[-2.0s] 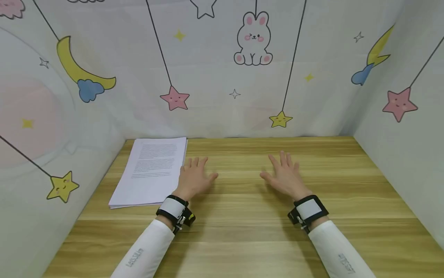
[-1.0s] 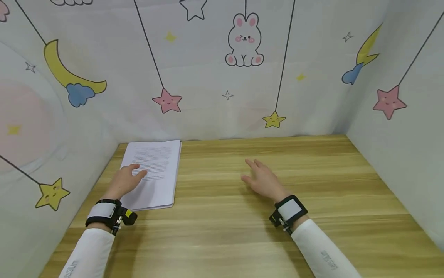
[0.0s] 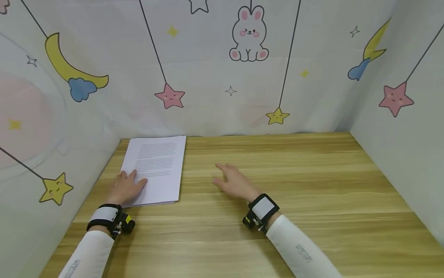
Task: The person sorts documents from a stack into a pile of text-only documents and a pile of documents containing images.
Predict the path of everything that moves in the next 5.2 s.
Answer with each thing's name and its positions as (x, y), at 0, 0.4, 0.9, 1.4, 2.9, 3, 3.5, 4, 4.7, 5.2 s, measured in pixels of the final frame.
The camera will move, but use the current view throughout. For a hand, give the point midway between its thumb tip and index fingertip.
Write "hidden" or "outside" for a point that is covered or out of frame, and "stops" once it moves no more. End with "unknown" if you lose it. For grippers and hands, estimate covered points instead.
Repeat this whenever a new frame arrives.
sheet with short printed text: (154, 168) (163, 168) (169, 168) (173, 169) (209, 150) (213, 150) (240, 146) (266, 146) (291, 152) (298, 160)
left hand: (138, 175) (147, 175) (152, 176) (157, 177) (185, 161) (189, 162) (214, 165) (238, 165) (261, 170) (275, 181)
right hand: (211, 171) (200, 170) (192, 168) (190, 172) (228, 161) (232, 160) (259, 158) (288, 158) (313, 161) (321, 165)

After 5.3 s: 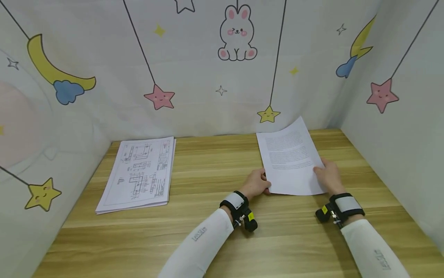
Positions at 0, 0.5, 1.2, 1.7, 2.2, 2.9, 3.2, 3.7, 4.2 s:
left hand: (267, 181) (267, 186) (261, 178) (240, 165) (205, 156) (174, 165) (157, 169) (127, 179) (128, 181)
right hand: (312, 163) (313, 166) (307, 167) (285, 159) (264, 156) (237, 161) (228, 163) (214, 165) (197, 169)

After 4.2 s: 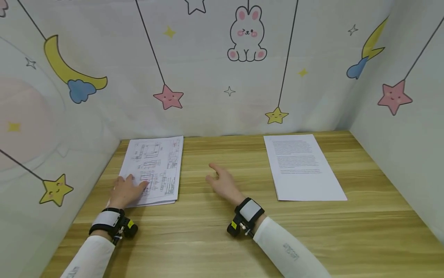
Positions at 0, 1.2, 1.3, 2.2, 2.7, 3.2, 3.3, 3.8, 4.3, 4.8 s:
sheet with technical drawing: (152, 169) (166, 169) (168, 169) (180, 163) (196, 148) (216, 148) (220, 150) (229, 159) (229, 165) (228, 167)
left hand: (136, 179) (149, 180) (150, 180) (157, 176) (168, 161) (187, 159) (191, 160) (202, 167) (204, 172) (201, 175)
right hand: (205, 169) (192, 174) (192, 174) (196, 174) (215, 164) (237, 159) (240, 160) (246, 169) (245, 174) (244, 180)

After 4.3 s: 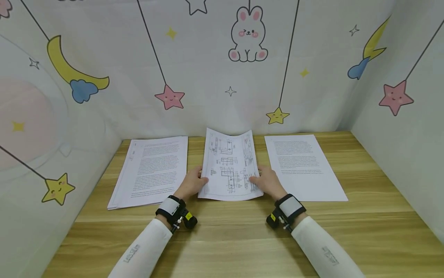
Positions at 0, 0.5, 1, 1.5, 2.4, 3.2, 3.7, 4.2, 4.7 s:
left hand: (204, 172) (201, 174) (201, 181) (200, 182) (179, 160) (162, 166) (148, 172) (142, 177) (146, 178)
right hand: (246, 174) (245, 180) (248, 185) (248, 181) (226, 162) (206, 166) (190, 170) (183, 174) (188, 172)

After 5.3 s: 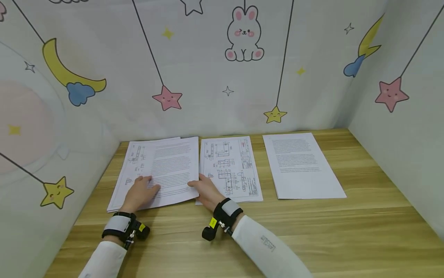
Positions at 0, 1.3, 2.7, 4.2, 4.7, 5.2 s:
sheet with long printed text: (171, 171) (191, 147) (235, 146) (285, 153) (296, 157) (299, 162)
left hand: (153, 181) (165, 161) (209, 161) (253, 168) (267, 174) (272, 179)
right hand: (186, 176) (210, 162) (256, 158) (307, 159) (321, 162) (324, 168)

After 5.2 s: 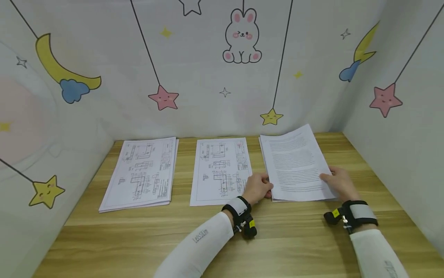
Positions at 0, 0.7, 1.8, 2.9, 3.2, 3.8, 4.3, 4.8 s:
left hand: (268, 181) (267, 180) (229, 160) (172, 156) (156, 160) (133, 172) (127, 177) (132, 179)
right hand: (319, 170) (323, 172) (285, 160) (234, 158) (225, 161) (203, 170) (185, 176) (178, 176)

